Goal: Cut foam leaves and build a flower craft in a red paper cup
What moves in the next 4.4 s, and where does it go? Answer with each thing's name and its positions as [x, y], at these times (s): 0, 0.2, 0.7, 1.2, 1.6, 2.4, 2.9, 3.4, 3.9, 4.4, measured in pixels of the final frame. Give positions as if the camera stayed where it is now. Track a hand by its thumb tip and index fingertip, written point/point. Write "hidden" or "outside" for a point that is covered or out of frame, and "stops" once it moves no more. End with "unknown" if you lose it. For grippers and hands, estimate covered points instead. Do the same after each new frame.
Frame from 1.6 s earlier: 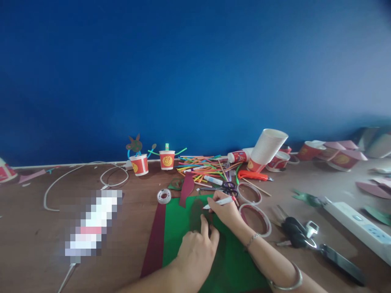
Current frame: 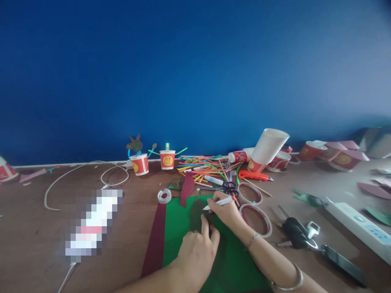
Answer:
right hand: [208, 200]/[213, 207] [208, 200]/[213, 206] [213, 193]/[219, 204] [204, 203]/[209, 209] stops

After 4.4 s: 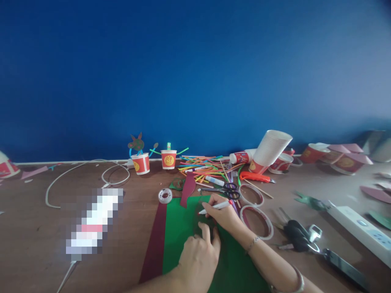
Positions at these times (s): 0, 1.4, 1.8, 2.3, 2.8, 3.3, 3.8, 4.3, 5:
white marker with red end: [215, 208] [220, 205] stops
right hand: [203, 204]/[209, 210] [210, 200]/[216, 207] [210, 200]/[216, 207] [210, 200]/[216, 208] [210, 200]/[216, 207] stops

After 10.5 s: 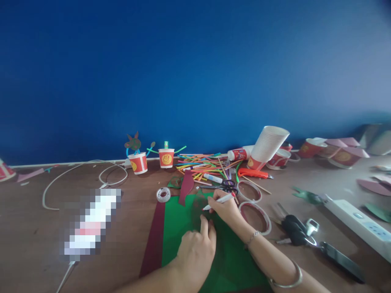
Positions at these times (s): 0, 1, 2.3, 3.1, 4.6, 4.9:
right hand: [208, 198]/[214, 204] [214, 196]/[220, 203] [205, 204]/[210, 208] [207, 202]/[213, 207] [216, 200]/[220, 203] [217, 199]/[221, 202]

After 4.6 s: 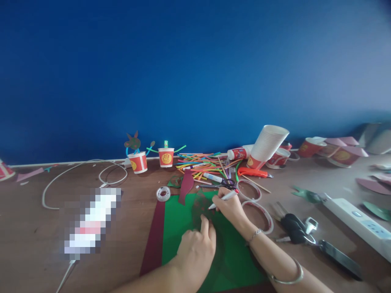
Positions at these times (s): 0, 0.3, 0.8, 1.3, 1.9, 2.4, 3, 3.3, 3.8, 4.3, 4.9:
right hand: [216, 199]/[220, 202] [217, 198]/[221, 201] [217, 198]/[221, 202] [218, 197]/[223, 201] [214, 191]/[216, 198] [209, 197]/[216, 204] [212, 195]/[218, 201] [210, 195]/[217, 201] [210, 196]/[216, 203] [210, 194]/[216, 202] [208, 201]/[216, 207]

